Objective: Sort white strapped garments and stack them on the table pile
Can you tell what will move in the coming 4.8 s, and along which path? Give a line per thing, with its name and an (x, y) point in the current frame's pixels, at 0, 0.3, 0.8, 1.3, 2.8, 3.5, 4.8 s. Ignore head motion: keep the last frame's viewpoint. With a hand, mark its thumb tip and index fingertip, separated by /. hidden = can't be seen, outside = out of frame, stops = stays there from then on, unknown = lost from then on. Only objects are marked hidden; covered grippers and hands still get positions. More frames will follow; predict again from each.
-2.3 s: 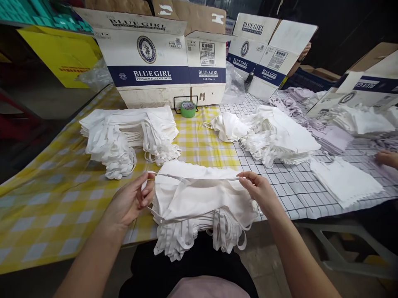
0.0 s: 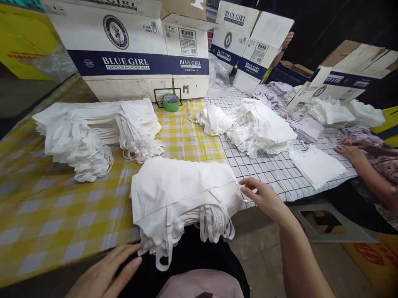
white strapped camisole top: (183, 192) (182, 192) (186, 190) (184, 188) (171, 158) (191, 209) (23, 129)
left hand: (132, 258)/(137, 241) (132, 182)/(132, 183) (139, 181)/(134, 184) (134, 181)/(127, 181) (87, 187)/(81, 185) (127, 260)/(131, 265) outside
right hand: (244, 187)/(240, 187) (226, 158)/(230, 170) (212, 162)/(219, 167) (219, 157)/(220, 160) (259, 163)/(255, 158) (249, 211)/(246, 212) (131, 88)/(139, 97)

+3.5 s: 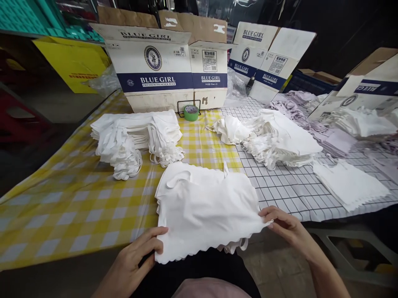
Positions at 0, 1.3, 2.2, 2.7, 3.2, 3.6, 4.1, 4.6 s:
white strapped camisole top: (210, 214) (101, 137) (137, 123) (132, 129) (136, 124) stops
left hand: (154, 252)/(157, 257) outside (119, 113)/(121, 109) (123, 128)/(129, 123) (129, 149)/(131, 137) (186, 208)/(185, 197) (181, 211)/(187, 195) (178, 186)/(183, 186)
right hand: (270, 222)/(266, 223) (170, 104)/(174, 111) (151, 108)/(149, 105) (142, 124)/(138, 121) (171, 129)/(171, 120) (235, 187)/(231, 188) (236, 204)/(227, 192) (231, 196)/(226, 190)

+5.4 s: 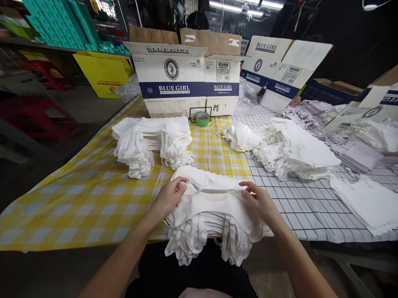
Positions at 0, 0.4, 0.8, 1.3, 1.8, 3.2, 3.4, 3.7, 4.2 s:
white strapped camisole top: (215, 192) (214, 197) (214, 196) (215, 195) (215, 195) (213, 192) (212, 193) (213, 192) (217, 180)
left hand: (187, 186)/(190, 184) (176, 227)/(177, 216) (181, 236)/(180, 221) (179, 237)/(178, 221) (179, 175)/(176, 176) (180, 164)/(180, 170) (181, 170)/(182, 168) (183, 166)/(182, 169) (179, 145)/(180, 149)
right hand: (243, 191)/(240, 187) (262, 224)/(256, 217) (268, 231)/(261, 227) (273, 233)/(264, 228) (257, 179)/(257, 190) (251, 176)/(248, 174) (252, 176)/(248, 174) (252, 177)/(249, 175) (270, 161)/(268, 162)

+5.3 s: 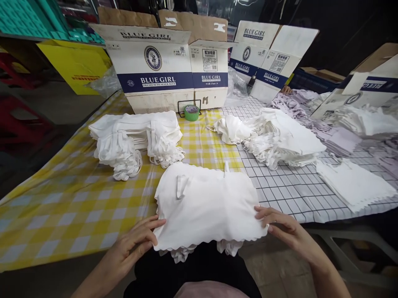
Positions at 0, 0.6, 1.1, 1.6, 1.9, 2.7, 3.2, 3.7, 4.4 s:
white strapped camisole top: (208, 211) (207, 218) (219, 208) (228, 206) (229, 201) (227, 200) (226, 201) (227, 198) (227, 198)
left hand: (151, 243)/(155, 248) (152, 245)/(156, 248) (198, 203)/(200, 195) (227, 186)/(227, 187) (229, 187)/(224, 191) (226, 183)/(225, 184) (225, 184)/(223, 183) (225, 181)/(223, 178) (225, 177)/(223, 173)
right hand: (269, 227)/(265, 228) (269, 230)/(264, 231) (268, 237)/(263, 239) (277, 229)/(271, 232) (254, 207)/(244, 193) (243, 198)/(240, 180) (244, 200)/(239, 184) (236, 180)/(228, 179) (232, 171)/(230, 175)

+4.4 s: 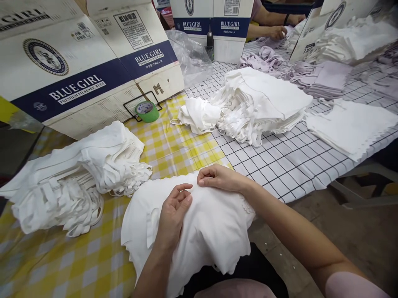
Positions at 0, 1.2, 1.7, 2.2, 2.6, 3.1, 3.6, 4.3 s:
white strapped camisole top: (200, 225) (183, 245) (188, 238) (185, 244) (177, 253) (186, 261) (174, 268) (173, 242)
left hand: (193, 196)/(192, 187) (129, 213)/(129, 207) (143, 267)/(137, 278) (141, 268)/(136, 278) (108, 284)/(113, 277) (136, 289)/(136, 272) (105, 282)/(113, 255) (111, 277)/(113, 259)
right hand: (200, 184)/(201, 188) (233, 206)/(227, 206) (233, 211)/(236, 200) (237, 212)/(236, 196) (242, 220)/(242, 201) (249, 230)/(252, 216) (249, 227)/(238, 218) (244, 220)/(245, 224)

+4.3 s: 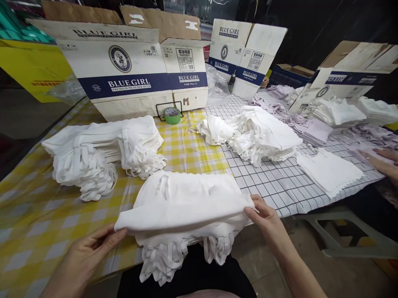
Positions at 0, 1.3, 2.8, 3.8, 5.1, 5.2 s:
white strapped camisole top: (187, 215) (191, 199) (200, 186) (195, 202) (179, 189) (177, 192)
left hand: (127, 232)/(126, 222) (123, 182)/(117, 182) (202, 189)/(196, 172) (185, 204)/(188, 193) (173, 208)/(172, 190) (167, 202)/(169, 186)
right hand: (247, 207)/(246, 212) (241, 167)/(246, 170) (204, 180)/(204, 187) (214, 187)/(209, 189) (195, 182)/(192, 179) (191, 188)/(187, 183)

